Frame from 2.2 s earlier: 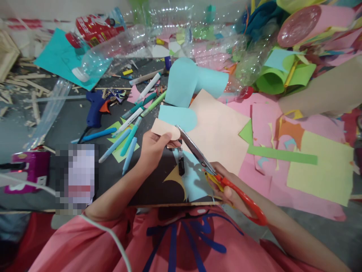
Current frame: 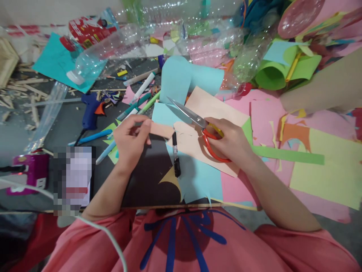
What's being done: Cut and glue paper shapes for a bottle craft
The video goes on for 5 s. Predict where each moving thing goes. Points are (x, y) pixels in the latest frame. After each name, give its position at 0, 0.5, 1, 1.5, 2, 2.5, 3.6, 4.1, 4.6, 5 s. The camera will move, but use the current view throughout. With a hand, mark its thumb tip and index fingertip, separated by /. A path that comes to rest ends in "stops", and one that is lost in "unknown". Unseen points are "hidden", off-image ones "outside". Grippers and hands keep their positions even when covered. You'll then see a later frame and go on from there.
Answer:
scissors with red and yellow handles: (205, 125) (213, 123) (208, 137) (204, 154) (199, 154) stops
rounded peach paper strip: (161, 131) (166, 122) (162, 126) (164, 131) (162, 132) (167, 133) (163, 132) (160, 131) stops
left hand: (150, 120)/(150, 125) (162, 126)/(154, 117) (171, 132)/(168, 129) (166, 128)/(171, 138) (165, 127)/(169, 138) (170, 131)/(167, 144) (165, 128)/(171, 136) (164, 126)/(168, 134) (161, 122)/(159, 130) (163, 125)/(159, 136)
right hand: (205, 135)/(200, 125) (206, 132)/(207, 122) (231, 140)/(206, 149) (212, 152)/(208, 168) (207, 153)/(201, 167) (206, 152)/(205, 169) (207, 155)/(202, 168) unknown

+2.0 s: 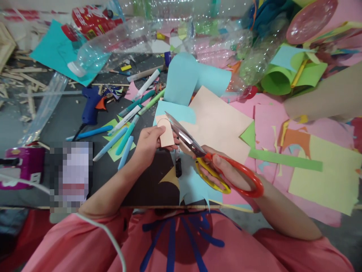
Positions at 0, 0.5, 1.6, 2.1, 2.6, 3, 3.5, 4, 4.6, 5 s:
rounded peach paper strip: (165, 131) (170, 132) (166, 131) (163, 130) (161, 127) (162, 129) (164, 131) (165, 129) (162, 122) (158, 121)
left hand: (168, 125)/(172, 137) (173, 130)/(170, 144) (168, 127)/(174, 135) (167, 124)/(171, 133) (164, 120)/(162, 129) (167, 123)/(161, 135) (169, 128)/(163, 137) (170, 126)/(164, 131) (166, 122)/(159, 128) (160, 118)/(158, 121)

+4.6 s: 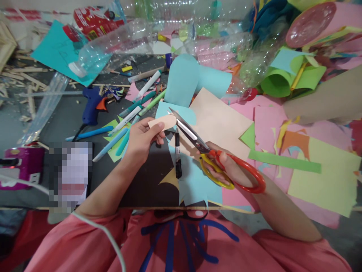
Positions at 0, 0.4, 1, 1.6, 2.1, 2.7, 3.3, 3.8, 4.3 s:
scissors with red and yellow handles: (208, 151) (207, 152) (206, 154) (215, 142) (249, 142) (253, 141) stops
rounded peach paper strip: (163, 123) (159, 122) (155, 119) (152, 117) (161, 119) (167, 120) (182, 139) (180, 133) (172, 120)
left hand: (166, 123)/(160, 129) (161, 119)/(159, 121) (155, 114)/(155, 122) (154, 111)/(151, 120) (156, 118)/(159, 121) (160, 120)/(169, 126) (173, 141)/(183, 132) (171, 134)/(177, 136) (161, 124)/(168, 119)
right hand: (219, 152)/(201, 161) (220, 156)/(201, 162) (215, 160)/(207, 165) (213, 147)/(206, 149) (248, 149)/(242, 141) (205, 134)/(204, 134) (185, 136)/(190, 145) (191, 130)/(194, 139) (191, 133)/(185, 126)

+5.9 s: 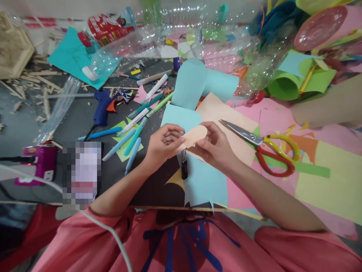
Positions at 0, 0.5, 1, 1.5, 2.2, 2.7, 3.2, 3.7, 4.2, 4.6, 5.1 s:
rounded peach paper strip: (193, 139) (195, 142) (195, 142) (195, 143) (194, 142) (194, 143) (195, 140) (193, 140) (192, 141) (195, 134) (196, 130)
rounded peach paper strip: (189, 138) (192, 143) (192, 142) (192, 142) (193, 141) (192, 143) (193, 140) (191, 139) (191, 140) (194, 132) (194, 129)
left hand: (187, 140)/(181, 134) (192, 145)/(187, 138) (194, 145)/(187, 149) (195, 145)/(186, 149) (193, 144)/(184, 145) (193, 144)/(185, 145) (188, 139)/(181, 141) (190, 141)/(183, 135) (190, 141)/(183, 137) (167, 116)/(164, 118) (124, 114)/(94, 109)
right hand: (195, 142)/(199, 130) (192, 141)/(193, 147) (193, 139)/(193, 147) (193, 139)/(195, 153) (194, 137)/(199, 151) (193, 140)/(198, 153) (196, 136)/(201, 151) (196, 137)/(200, 148) (196, 138)/(199, 148) (200, 130)/(204, 144) (201, 127)/(205, 141)

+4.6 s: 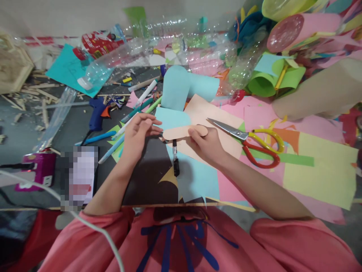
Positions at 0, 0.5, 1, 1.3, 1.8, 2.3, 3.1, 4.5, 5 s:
blue hot glue gun: (98, 110) (99, 108) (94, 84) (132, 106) (146, 117) (151, 120) (153, 122) (139, 110) (95, 109)
left hand: (155, 118)/(153, 121) (118, 119)/(89, 116) (114, 109)/(97, 103) (143, 127)/(127, 115) (148, 130)/(138, 121) (149, 131)/(143, 121) (149, 130)/(142, 122) (140, 123)/(135, 119) (110, 111)/(94, 110)

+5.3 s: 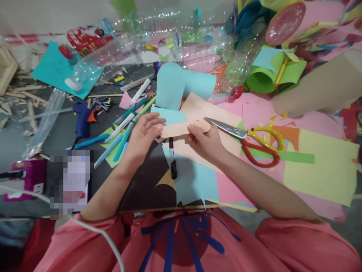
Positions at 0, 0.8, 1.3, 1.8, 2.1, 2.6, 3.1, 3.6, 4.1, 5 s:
rounded peach paper strip: (184, 130) (182, 138) (181, 139) (181, 139) (181, 139) (181, 138) (182, 138) (185, 138) (184, 139) (176, 144)
rounded peach paper strip: (183, 128) (179, 136) (179, 137) (179, 137) (179, 137) (179, 136) (178, 140) (184, 143) (180, 142) (174, 143)
left hand: (164, 124)/(160, 117) (177, 137)/(169, 143) (179, 138)/(171, 145) (179, 139)/(176, 143) (179, 139)/(177, 142) (180, 138)/(177, 142) (176, 133)/(174, 136) (178, 140)/(175, 140) (177, 138)/(172, 140) (175, 137)/(168, 130)
right hand: (187, 124)/(192, 140) (184, 135)/(187, 147) (184, 134)/(189, 147) (184, 133)/(186, 146) (184, 134)/(184, 146) (183, 134)/(186, 147) (183, 135)/(192, 149) (178, 141)/(183, 150) (181, 139)/(186, 145) (173, 150)/(186, 154)

